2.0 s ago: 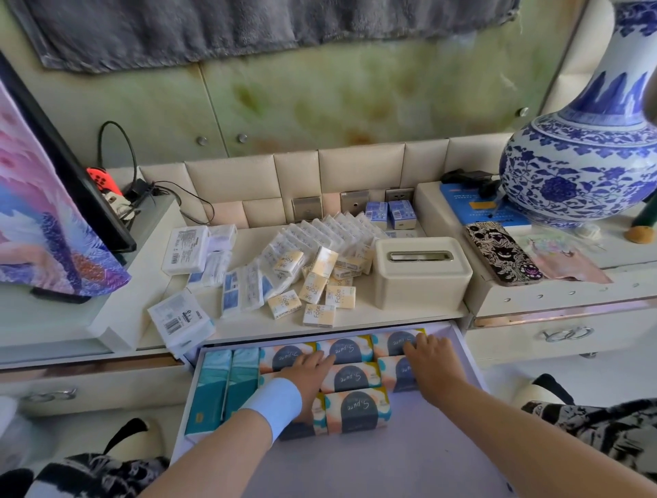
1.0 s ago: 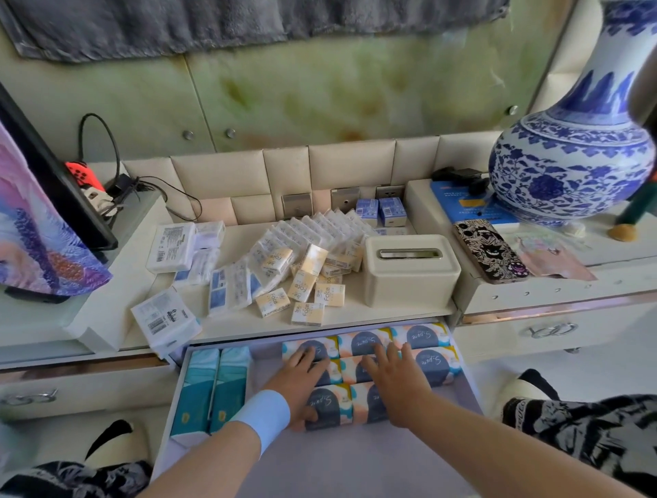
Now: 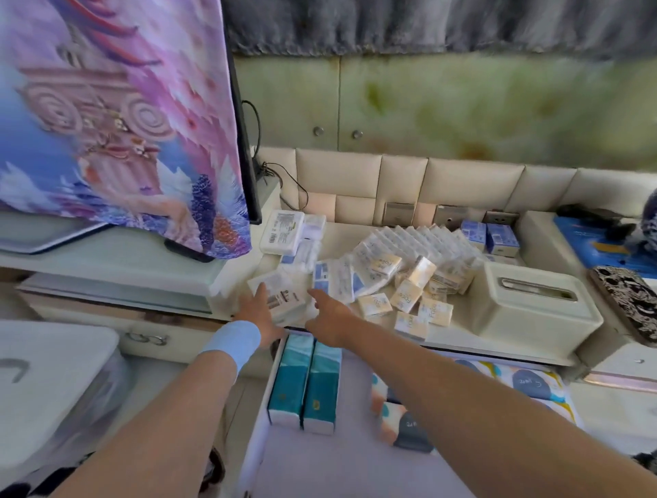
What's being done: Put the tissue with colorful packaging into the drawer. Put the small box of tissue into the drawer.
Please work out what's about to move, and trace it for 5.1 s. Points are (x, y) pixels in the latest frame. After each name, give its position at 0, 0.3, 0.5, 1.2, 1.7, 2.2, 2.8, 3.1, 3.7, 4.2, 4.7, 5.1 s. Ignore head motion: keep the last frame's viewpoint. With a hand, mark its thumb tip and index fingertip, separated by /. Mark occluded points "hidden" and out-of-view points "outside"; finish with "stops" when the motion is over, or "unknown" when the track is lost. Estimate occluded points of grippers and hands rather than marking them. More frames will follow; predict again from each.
colorful tissue pack: (279, 296) (296, 296) (312, 306) (392, 366) (381, 414) (416, 430) (426, 426) (424, 428) (415, 421) stops
colorful tissue pack: (409, 429) (409, 429) (409, 429) (409, 429) hidden hidden (466, 439) (480, 445) (476, 437) stops
colorful tissue pack: (468, 441) (471, 442) (472, 442) (472, 442) (513, 433) (559, 450) stops
small yellow tissue box: (411, 325) (411, 325) (411, 325) (411, 325) (411, 325) (411, 325) (411, 325) (411, 325) (413, 329) (373, 367) (361, 403) hidden
small yellow tissue box: (435, 311) (435, 311) (435, 311) (435, 311) (435, 311) (435, 311) (435, 311) (435, 311) (433, 323) (411, 340) (386, 375) (360, 388)
left hand: (288, 335)/(266, 283) (308, 317)/(267, 280) (326, 306)/(302, 291) (353, 346)/(355, 346) (353, 397)/(375, 384) (385, 442)/(391, 395) (389, 424)/(408, 367) (403, 429)/(402, 367) (403, 341)/(411, 326) (369, 376)/(369, 360) (347, 403)/(343, 397) (343, 376)/(347, 360)
right hand: (309, 322)/(310, 288) (307, 313)/(307, 309) (333, 306)/(329, 313) (397, 379)/(399, 345) (381, 430)/(387, 398) (426, 438)/(414, 387) (490, 444)/(455, 382) (445, 401)/(445, 371) (441, 338)/(443, 315) (412, 356)/(420, 332) (385, 392)/(391, 374) (366, 400)/(367, 385)

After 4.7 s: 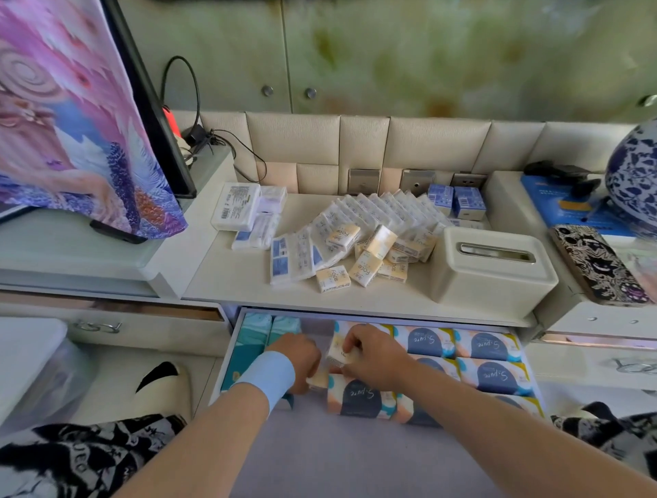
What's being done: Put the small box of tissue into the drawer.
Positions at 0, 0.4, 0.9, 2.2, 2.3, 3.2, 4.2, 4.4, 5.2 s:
small yellow tissue box: (342, 349) (314, 363) (305, 357) (311, 356) (311, 356) (311, 356) (311, 356) (311, 356) hidden
small yellow tissue box: (333, 277) (333, 277) (333, 277) (340, 286) (336, 291) (285, 357) (284, 357) (284, 357) (307, 358)
small yellow tissue box: (365, 268) (365, 268) (365, 268) (363, 283) (359, 286) (297, 410) (303, 410) (303, 399) (311, 394)
left hand: (304, 378)/(301, 373) (300, 353)/(306, 336) (284, 366)/(294, 331) (328, 293)/(332, 284) (329, 298)/(329, 289) (280, 368)/(277, 358) (277, 367)/(277, 358) (278, 367)/(278, 358) (292, 390)/(299, 350)
right hand: (338, 366)/(345, 348) (320, 375)/(321, 361) (313, 389)/(306, 365) (370, 296)/(363, 280) (362, 292)/(364, 280) (298, 429)/(314, 404) (319, 413)/(307, 380) (322, 397)/(311, 379) (316, 381)/(326, 368)

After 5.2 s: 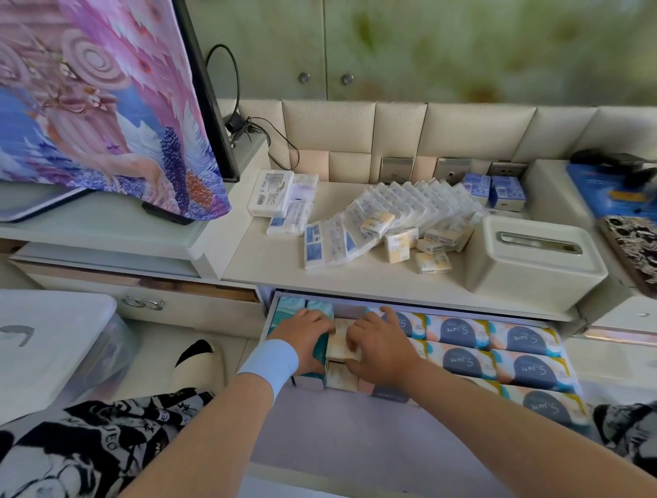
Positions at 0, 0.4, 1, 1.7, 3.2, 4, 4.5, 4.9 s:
small yellow tissue box: (342, 340) (342, 328) (350, 321) stops
small yellow tissue box: (398, 247) (398, 247) (398, 247) (398, 247) (401, 246) (384, 263) (382, 281) (365, 293)
small yellow tissue box: (378, 223) (378, 223) (381, 224) (373, 239) (352, 350) (347, 346) stops
small yellow tissue box: (433, 263) (433, 263) (419, 265) (394, 280) (343, 375) stops
small yellow tissue box: (441, 237) (441, 237) (441, 237) (441, 237) (441, 237) (441, 237) (431, 246) (402, 266)
left hand: (326, 370)/(333, 333) (322, 361)/(330, 324) (376, 252)/(384, 219) (361, 248)/(381, 230) (337, 351)/(347, 346) (385, 278)/(389, 245) (377, 287)/(382, 275) (362, 304)/(363, 292)
right hand: (349, 363)/(358, 351) (358, 346)/(362, 343) (423, 281)/(414, 263) (401, 293)/(395, 268) (394, 288)/(384, 266) (391, 255)/(401, 241) (440, 273)/(437, 240) (406, 278)/(411, 266)

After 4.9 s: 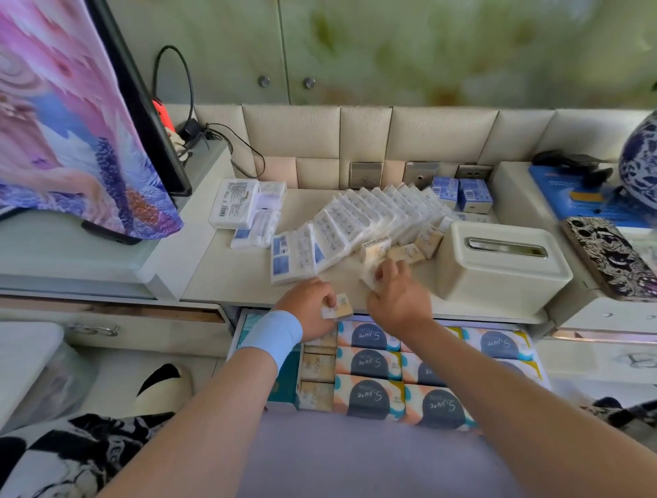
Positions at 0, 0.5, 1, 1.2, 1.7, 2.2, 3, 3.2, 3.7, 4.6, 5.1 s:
small yellow tissue box: (337, 306) (283, 351) (293, 347) (306, 351) (317, 334) stops
small yellow tissue box: (373, 277) (307, 380) (308, 389) (316, 390) (316, 390) (316, 390) (316, 390) (316, 390) (316, 390) (316, 390) hidden
small yellow tissue box: (429, 239) (429, 239) (429, 239) (429, 239) (429, 239) (429, 239) (422, 239) (421, 241) (397, 216) (336, 279) (277, 326)
small yellow tissue box: hidden hidden hidden hidden hidden hidden hidden hidden hidden (375, 287) (307, 393)
left hand: (333, 320)/(334, 307) (269, 366)/(279, 356) (280, 361)/(286, 350) (302, 363)/(300, 348) (288, 371)/(301, 342) (334, 285)/(344, 270) (382, 264)/(392, 233) (384, 250)/(390, 223) (398, 233)/(404, 183) (335, 295)/(341, 267) (267, 339)/(267, 319)
right hand: (377, 290)/(382, 276) (309, 394)/(316, 382) (307, 382)/(318, 375) (304, 371)/(312, 355) (326, 380)/(330, 369) (365, 277)/(364, 264) (424, 239)/(441, 214) (429, 237)/(439, 217) (386, 221)/(395, 195) (379, 299)/(377, 274) (316, 401)/(318, 388)

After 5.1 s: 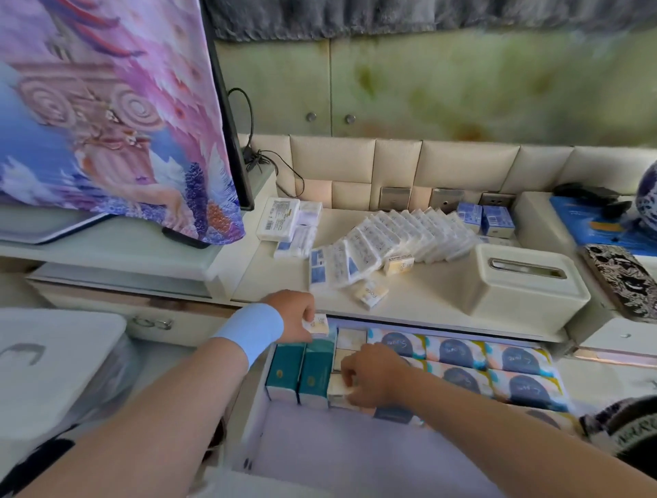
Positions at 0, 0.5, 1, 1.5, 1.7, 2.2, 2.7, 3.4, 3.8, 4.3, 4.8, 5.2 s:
small yellow tissue box: (398, 265) (398, 265) (398, 265) (398, 265) (398, 265) (398, 265) (394, 267) (388, 308) (346, 375) (346, 381) stops
small yellow tissue box: (372, 293) (372, 293) (373, 299) (368, 333) (356, 362) (346, 357) stops
small yellow tissue box: (316, 325) (337, 353) (357, 354) (352, 354) (348, 343) (345, 335) (351, 336) stops
left hand: (310, 335)/(309, 319) (319, 357)/(326, 348) (349, 355)/(348, 344) (342, 354)/(344, 335) (320, 349)/(337, 338) (330, 344)/(342, 336) (374, 291)/(379, 259) (380, 316)/(380, 302) (338, 381)/(340, 361) (326, 390)/(343, 365) (327, 293)/(331, 278) (345, 294)/(335, 258)
right hand: (349, 394)/(351, 384) (349, 347)/(359, 351) (392, 325)/(373, 292) (368, 347)/(378, 330) (358, 375)/(365, 360) (347, 342)/(358, 342) (412, 288)/(403, 250) (388, 321)/(389, 297) (353, 393)/(356, 375) (350, 392)/(353, 359) (364, 286)/(360, 279) (363, 264)/(381, 229)

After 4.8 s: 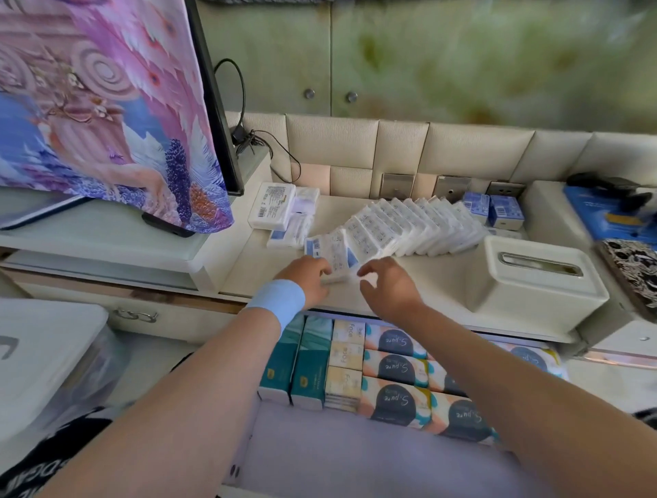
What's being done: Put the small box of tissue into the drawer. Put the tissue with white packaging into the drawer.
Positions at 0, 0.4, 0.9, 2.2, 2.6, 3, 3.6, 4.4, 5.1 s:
white tissue pack: (273, 205) (273, 205) (269, 199) (280, 215) (295, 213) (329, 268) (360, 326) (352, 333) (334, 380)
white tissue pack: (305, 200) (305, 200) (305, 200) (297, 192) (340, 208) (380, 322) (422, 388) stops
left hand: (324, 288)/(328, 271) (343, 288)/(332, 249) (292, 220)/(293, 203) (290, 227)/(266, 221) (296, 212)/(280, 225) (323, 249)/(324, 261) (340, 308)/(357, 324) (328, 317)/(334, 273) (331, 384)/(317, 355)
right hand: (363, 281)/(360, 273) (363, 256)/(382, 218) (330, 215)/(327, 203) (304, 206)/(312, 183) (347, 220)/(359, 195) (388, 338)/(390, 301) (396, 319)/(381, 301) (373, 351)/(368, 336) (350, 367)/(350, 352)

